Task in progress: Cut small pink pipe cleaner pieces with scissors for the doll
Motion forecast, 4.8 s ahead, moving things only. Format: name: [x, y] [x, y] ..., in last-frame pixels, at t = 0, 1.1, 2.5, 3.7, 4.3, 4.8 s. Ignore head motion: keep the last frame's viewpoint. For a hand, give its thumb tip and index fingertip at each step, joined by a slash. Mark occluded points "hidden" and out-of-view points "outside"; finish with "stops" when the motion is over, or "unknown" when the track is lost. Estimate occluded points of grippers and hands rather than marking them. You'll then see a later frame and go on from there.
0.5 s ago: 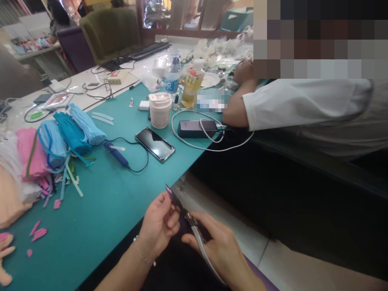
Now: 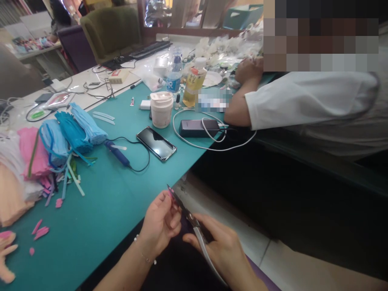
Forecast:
left hand: [172, 192]/[172, 202] [175, 193]/[168, 203] [175, 190]/[171, 199] [177, 193]/[171, 201] stops

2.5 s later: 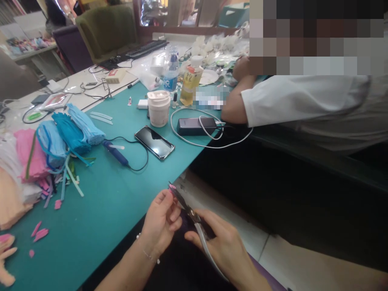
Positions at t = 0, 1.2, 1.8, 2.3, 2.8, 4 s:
white-handled scissors: [193, 217] [195, 218] [194, 217] [194, 219] [235, 210] [257, 213]
small pink pipe cleaner piece: [172, 188] [172, 189] [172, 188] [173, 188] [186, 195] [199, 188]
left hand: [174, 188]/[170, 198] [176, 191]/[170, 199] [176, 192]/[171, 201] [178, 192]/[173, 199] [188, 193]/[181, 202] [195, 190]/[194, 199]
right hand: [186, 230]/[188, 214] [187, 229]/[188, 216] [187, 231]/[190, 213] [187, 228]/[188, 216] [238, 199]/[218, 207] [247, 210]/[236, 206]

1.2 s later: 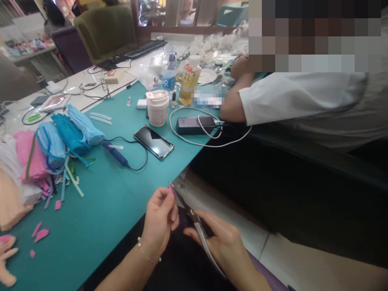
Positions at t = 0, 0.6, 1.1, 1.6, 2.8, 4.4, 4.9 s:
white-handled scissors: [194, 217] [193, 216] [194, 217] [234, 208] [256, 211] hidden hidden
small pink pipe cleaner piece: [171, 188] [172, 187] [172, 187] [185, 193] [198, 186] [181, 179] [64, 201]
left hand: [175, 189]/[169, 198] [175, 190]/[170, 199] [177, 190]/[172, 198] [187, 191]/[180, 201] [195, 188]/[194, 197] [178, 181]/[173, 184] [59, 207]/[65, 211]
right hand: [186, 227]/[188, 215] [186, 229]/[189, 212] [186, 227]/[188, 215] [237, 197]/[218, 206] [246, 208]/[235, 204] unknown

